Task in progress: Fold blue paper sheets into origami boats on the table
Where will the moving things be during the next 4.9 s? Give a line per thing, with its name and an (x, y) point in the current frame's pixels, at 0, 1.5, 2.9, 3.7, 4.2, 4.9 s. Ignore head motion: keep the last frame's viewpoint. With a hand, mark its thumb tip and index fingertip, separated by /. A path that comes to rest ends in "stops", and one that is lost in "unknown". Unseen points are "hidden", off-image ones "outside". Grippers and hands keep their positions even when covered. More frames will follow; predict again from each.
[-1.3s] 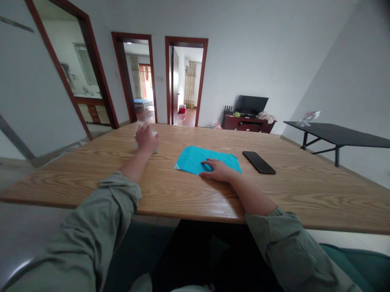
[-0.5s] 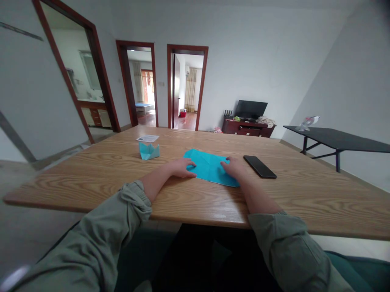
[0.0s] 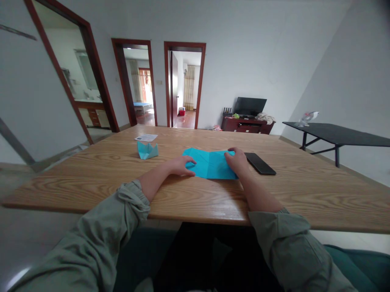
bright blue paper sheet: (209, 164) (213, 163) (215, 170) (207, 159) (206, 155) (203, 150)
right hand: (227, 153)/(228, 150) (213, 160)/(209, 157) (212, 164)/(214, 160) (218, 150)/(220, 145) (208, 158)/(204, 148) (213, 153)/(220, 136)

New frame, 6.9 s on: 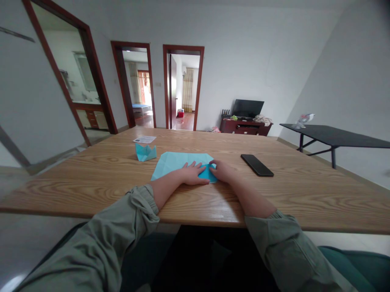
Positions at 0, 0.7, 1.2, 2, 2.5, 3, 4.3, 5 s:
bright blue paper sheet: (207, 173) (202, 171) (205, 155) (211, 147) (200, 151) (199, 151) (202, 174) (200, 174)
left hand: (211, 184)/(208, 167) (203, 166)/(200, 166) (193, 143)/(195, 145) (199, 153)/(193, 138) (198, 146)/(198, 140) (191, 148)/(191, 145) (207, 178)/(207, 167) (198, 186)/(203, 169)

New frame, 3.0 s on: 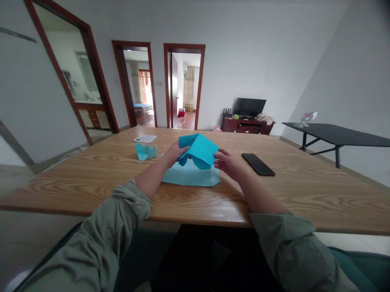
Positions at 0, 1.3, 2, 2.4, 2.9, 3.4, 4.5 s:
bright blue paper sheet: (199, 150) (202, 173) stops
left hand: (191, 147)/(190, 144) (207, 177)/(207, 166) (198, 185)/(203, 168) (198, 179)/(201, 173) (196, 171)/(195, 169) (190, 171)/(192, 165) (186, 175)/(185, 171)
right hand: (215, 154)/(213, 150) (201, 179)/(202, 164) (198, 177)/(198, 165) (202, 180)/(200, 168) (207, 170)/(205, 167) (212, 171)/(209, 168) (210, 178)/(211, 173)

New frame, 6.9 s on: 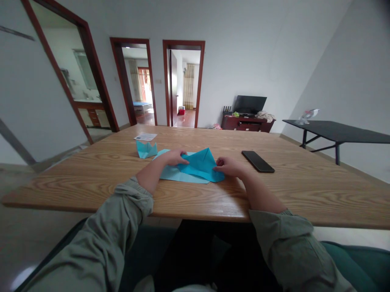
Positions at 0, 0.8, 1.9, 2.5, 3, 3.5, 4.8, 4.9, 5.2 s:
left hand: (190, 164)/(186, 161) (180, 162)/(185, 162) (186, 163)/(190, 153) (184, 163)/(187, 161) (184, 163)/(187, 161) (186, 163)/(188, 161) (185, 158)/(189, 158) (185, 158)/(189, 157) (185, 161)/(191, 160)
right hand: (214, 170)/(216, 167) (219, 170)/(214, 167) (218, 166)/(215, 158) (217, 164)/(216, 163) (220, 165)/(216, 164) (220, 171)/(219, 172) stops

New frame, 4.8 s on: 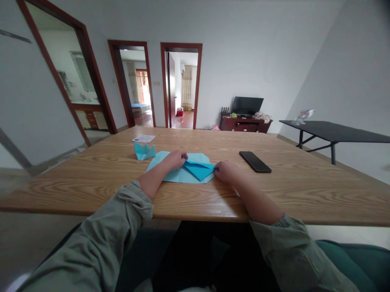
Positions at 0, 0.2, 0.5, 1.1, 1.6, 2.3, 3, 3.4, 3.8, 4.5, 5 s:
bright blue paper sheet: (200, 170) (200, 169) (200, 169) (199, 169) (199, 169) (201, 155) (203, 147) (203, 148) (201, 160) (201, 161) (201, 163)
left hand: (183, 160)/(188, 160) (183, 159)/(188, 158) (183, 163)/(189, 161) (181, 164)/(185, 164) (182, 168)/(185, 163) (188, 161)/(188, 160) (189, 151)/(186, 151) (189, 152)/(188, 145) (188, 162)/(190, 157) (187, 162)/(191, 158) (187, 164)/(189, 162)
right hand: (217, 172)/(217, 174) (217, 172)/(217, 174) (217, 172)/(217, 173) (217, 171)/(216, 172) (216, 173)/(214, 169) (216, 159)/(217, 163) (219, 153)/(218, 151) (220, 153)/(219, 147) (215, 162)/(213, 159) (214, 165)/(213, 163) (214, 169)/(213, 169)

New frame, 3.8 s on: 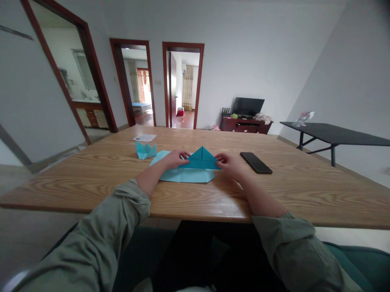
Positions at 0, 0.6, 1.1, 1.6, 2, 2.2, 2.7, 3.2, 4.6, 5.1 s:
left hand: (189, 162)/(191, 157) (188, 162)/(192, 158) (187, 164)/(190, 162) (186, 164)/(189, 162) (185, 165)/(189, 163) (186, 165)/(186, 158) (187, 165)/(184, 162) (187, 159)/(184, 160) (188, 169)/(190, 160) (188, 169)/(192, 158)
right hand: (216, 162)/(214, 160) (215, 166)/(213, 163) (214, 169)/(214, 169) (222, 163)/(214, 165) (218, 168)/(214, 164) (217, 168)/(215, 163) (218, 168)/(216, 165) (216, 160)/(214, 162) stops

